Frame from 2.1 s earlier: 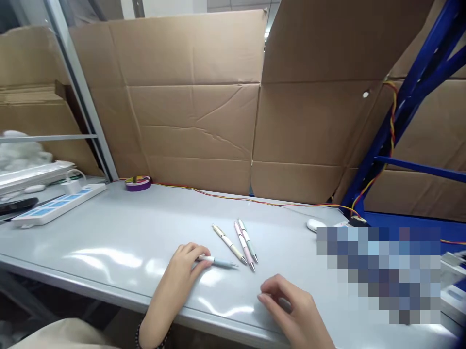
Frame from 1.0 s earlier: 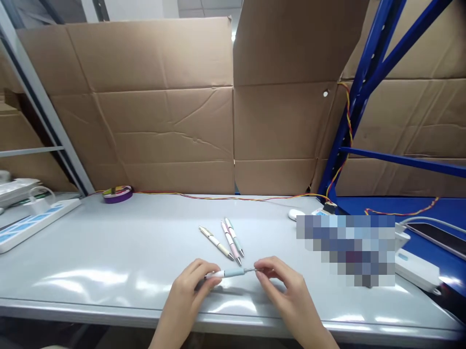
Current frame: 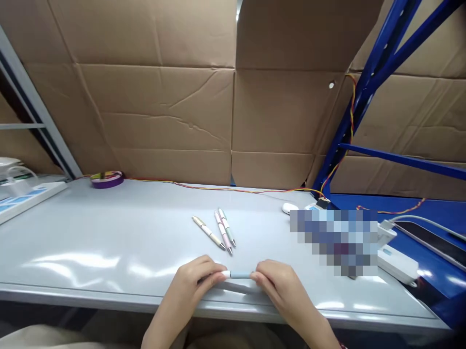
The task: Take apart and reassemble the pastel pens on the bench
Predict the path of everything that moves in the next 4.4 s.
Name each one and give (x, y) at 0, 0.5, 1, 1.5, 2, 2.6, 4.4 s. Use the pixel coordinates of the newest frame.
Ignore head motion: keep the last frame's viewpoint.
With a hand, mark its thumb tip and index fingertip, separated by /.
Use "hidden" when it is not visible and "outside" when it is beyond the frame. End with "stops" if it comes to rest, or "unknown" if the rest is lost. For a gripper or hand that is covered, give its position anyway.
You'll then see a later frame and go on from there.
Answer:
pastel blue pen: (227, 274) (226, 271) (225, 274) (224, 273) (226, 272) (174, 274) (172, 270)
left hand: (225, 271)/(229, 280) (223, 270)/(229, 277) (223, 271)/(228, 278) (221, 270)/(226, 278) (180, 251)/(190, 249) (133, 272)/(157, 280) (149, 260)/(163, 275)
right hand: (252, 269)/(258, 290) (253, 268)/(253, 279) (252, 272)/(252, 282) (250, 271)/(253, 282) (263, 269)/(258, 287) (243, 270)/(244, 289) outside

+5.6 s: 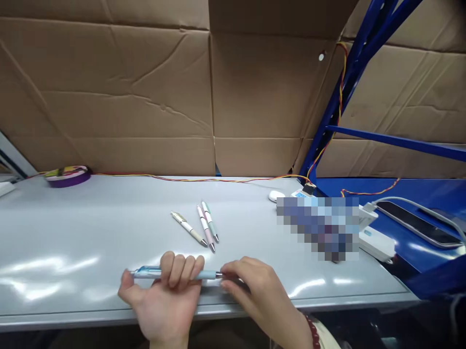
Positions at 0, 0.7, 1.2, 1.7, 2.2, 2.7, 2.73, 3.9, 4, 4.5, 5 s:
pastel blue pen: (176, 274) (188, 269) (234, 232) (233, 238) (233, 238) (233, 238) (233, 238) (228, 245) (232, 243) (239, 242) (239, 242)
pastel cream pen: (189, 228) (189, 228) (189, 228) (189, 228) (189, 228) (189, 228) (189, 228) (222, 265) (224, 265) (226, 268) (231, 275)
pastel pink pen: (206, 228) (206, 228) (206, 228) (206, 228) (206, 228) (206, 228) (206, 228) (224, 257) (224, 257) stops
pastel green pen: (210, 221) (210, 221) (210, 221) (210, 221) (210, 221) (210, 221) (210, 221) (220, 251) (221, 250) (217, 247) (217, 247)
left hand: (130, 269)/(157, 284) (145, 254)/(176, 266) (220, 255)/(209, 222) (243, 256)/(233, 219) (236, 232)/(231, 211) (234, 247)/(242, 233) (236, 254)/(245, 239) (211, 266)/(212, 237) (213, 271)/(213, 240) (238, 270)/(244, 259) (246, 274)/(246, 270)
right hand: (222, 284)/(220, 279) (230, 280)/(226, 279) (257, 246)/(253, 245) (218, 327)/(201, 337) outside (233, 284)/(229, 292) (237, 286)/(233, 294) (259, 264)/(243, 248) (259, 262)/(241, 245) (264, 272)/(261, 271) (264, 259)/(276, 286)

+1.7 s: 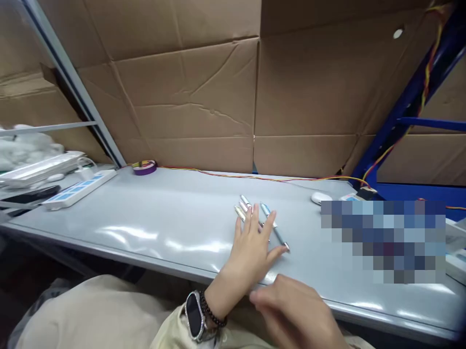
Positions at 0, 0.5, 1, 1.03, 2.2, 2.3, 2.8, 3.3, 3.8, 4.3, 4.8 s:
pastel blue pen: (275, 228) (275, 228) (275, 228) (275, 228) (267, 236) (271, 236) (278, 236) stops
pastel cream pen: (242, 216) (242, 216) (242, 216) (242, 216) (262, 253) (264, 254) (267, 255) (274, 261) (265, 256) (261, 259) (261, 262)
pastel pink pen: (245, 208) (245, 208) (245, 208) (245, 208) (263, 247) stops
pastel green pen: (247, 203) (247, 203) (247, 203) (247, 203) (260, 240) (261, 240) (258, 236) stops
left hand: (283, 249)/(272, 214) (276, 225)/(271, 206) (275, 239)/(282, 227) (276, 245)/(285, 233) (251, 253)/(251, 228) (252, 257)/(251, 230) (277, 260)/(284, 252) (288, 263)/(287, 261) (272, 257)/(280, 256) (267, 255)/(270, 263) (270, 261)/(267, 269)
right hand: (265, 296)/(253, 298) outside (277, 268)/(272, 274) (281, 270)/(276, 276) (299, 259)/(282, 242) (299, 258)/(280, 239) (305, 268)/(302, 267) (307, 255)/(319, 283) (291, 258)/(296, 274) (294, 257)/(300, 281) (294, 259)/(302, 284)

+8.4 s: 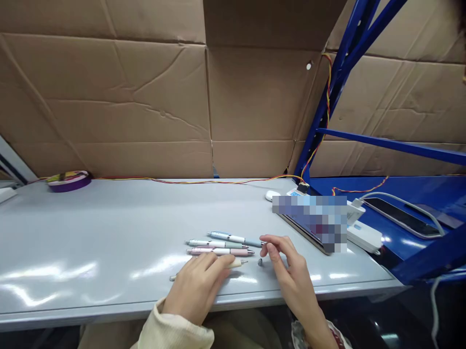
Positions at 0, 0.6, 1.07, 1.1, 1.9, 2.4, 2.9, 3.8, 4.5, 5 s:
pastel pink pen: (221, 251) (221, 251) (221, 251) (221, 251) (221, 251) (221, 251) (221, 251) (222, 253) (221, 267) (220, 278)
left hand: (226, 266)/(235, 261) (224, 265)/(229, 259) (230, 266)/(233, 264) (230, 266)/(234, 263) (226, 265)/(233, 261) (226, 264)/(232, 262) (225, 267)/(233, 260) (223, 266)/(228, 257) (223, 266)/(233, 265) (222, 276)/(231, 275)
right hand: (270, 245)/(259, 241) (275, 245)/(263, 240) (252, 264)/(245, 260) (252, 263)/(246, 260) (250, 265)/(242, 256) (258, 263)/(245, 255) (270, 253)/(256, 242) (255, 252)/(254, 255) (249, 272)/(254, 279) (250, 274)/(252, 273)

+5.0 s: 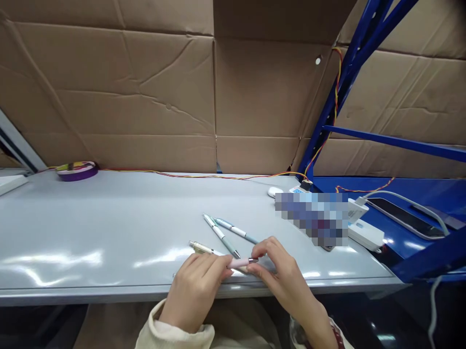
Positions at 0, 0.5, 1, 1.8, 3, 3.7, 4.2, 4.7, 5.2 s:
pastel pink pen: (222, 266) (220, 268) (220, 266) (217, 265) (215, 266) (212, 266) (206, 267) (212, 261) (214, 251)
pastel green pen: (221, 235) (221, 235) (221, 235) (221, 235) (221, 235) (221, 235) (221, 235) (222, 234) (232, 223)
silver pen tip cone: hidden hidden hidden (248, 256) (259, 254) (258, 255) (267, 252) hidden hidden
left hand: (224, 265)/(232, 264) (225, 265)/(231, 265) (229, 266)/(229, 263) (229, 263)/(228, 262) (230, 262)/(254, 251) (228, 259)/(252, 256) (229, 263)/(241, 260) (235, 260)/(238, 263) (224, 251)/(233, 254)
right hand: (251, 264)/(253, 263) (247, 265)/(248, 262) (252, 260)/(247, 260) (255, 260)/(248, 259) (263, 246)/(260, 244) (263, 255)/(260, 255) (270, 253)/(269, 254) (243, 242)/(243, 246) (255, 228)/(254, 228)

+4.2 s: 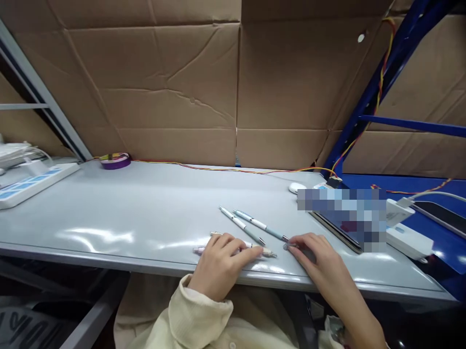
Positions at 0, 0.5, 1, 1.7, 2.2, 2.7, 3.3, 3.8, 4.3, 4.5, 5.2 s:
pastel pink pen: (228, 252) (235, 247) (238, 238) (240, 233) stops
pastel green pen: (241, 226) (243, 224) (256, 212) (245, 247) (240, 248) (241, 246) (240, 247) (240, 246) (240, 243) (239, 243) (235, 246)
silver pen tip cone: hidden hidden hidden hidden hidden (272, 250) (271, 249) (277, 246) (278, 247) (280, 246) (294, 247)
left hand: (250, 251)/(262, 250) (256, 249)/(259, 252) (246, 239)/(255, 243) (264, 251)/(273, 248) (259, 249)/(267, 249) (260, 248)/(265, 249) (258, 248)/(264, 247) (251, 245)/(275, 241) (249, 246)/(270, 244) (251, 246)/(270, 245) (247, 251)/(268, 251)
right hand: (291, 247)/(290, 248) (263, 234)/(263, 237) (279, 220)/(277, 220) (275, 246)/(281, 269) (272, 246)/(278, 266) (276, 245)/(281, 268) (275, 245)/(273, 260) (283, 246)/(273, 244) (282, 247)/(275, 245) (291, 246)/(284, 245) (302, 246)/(296, 239)

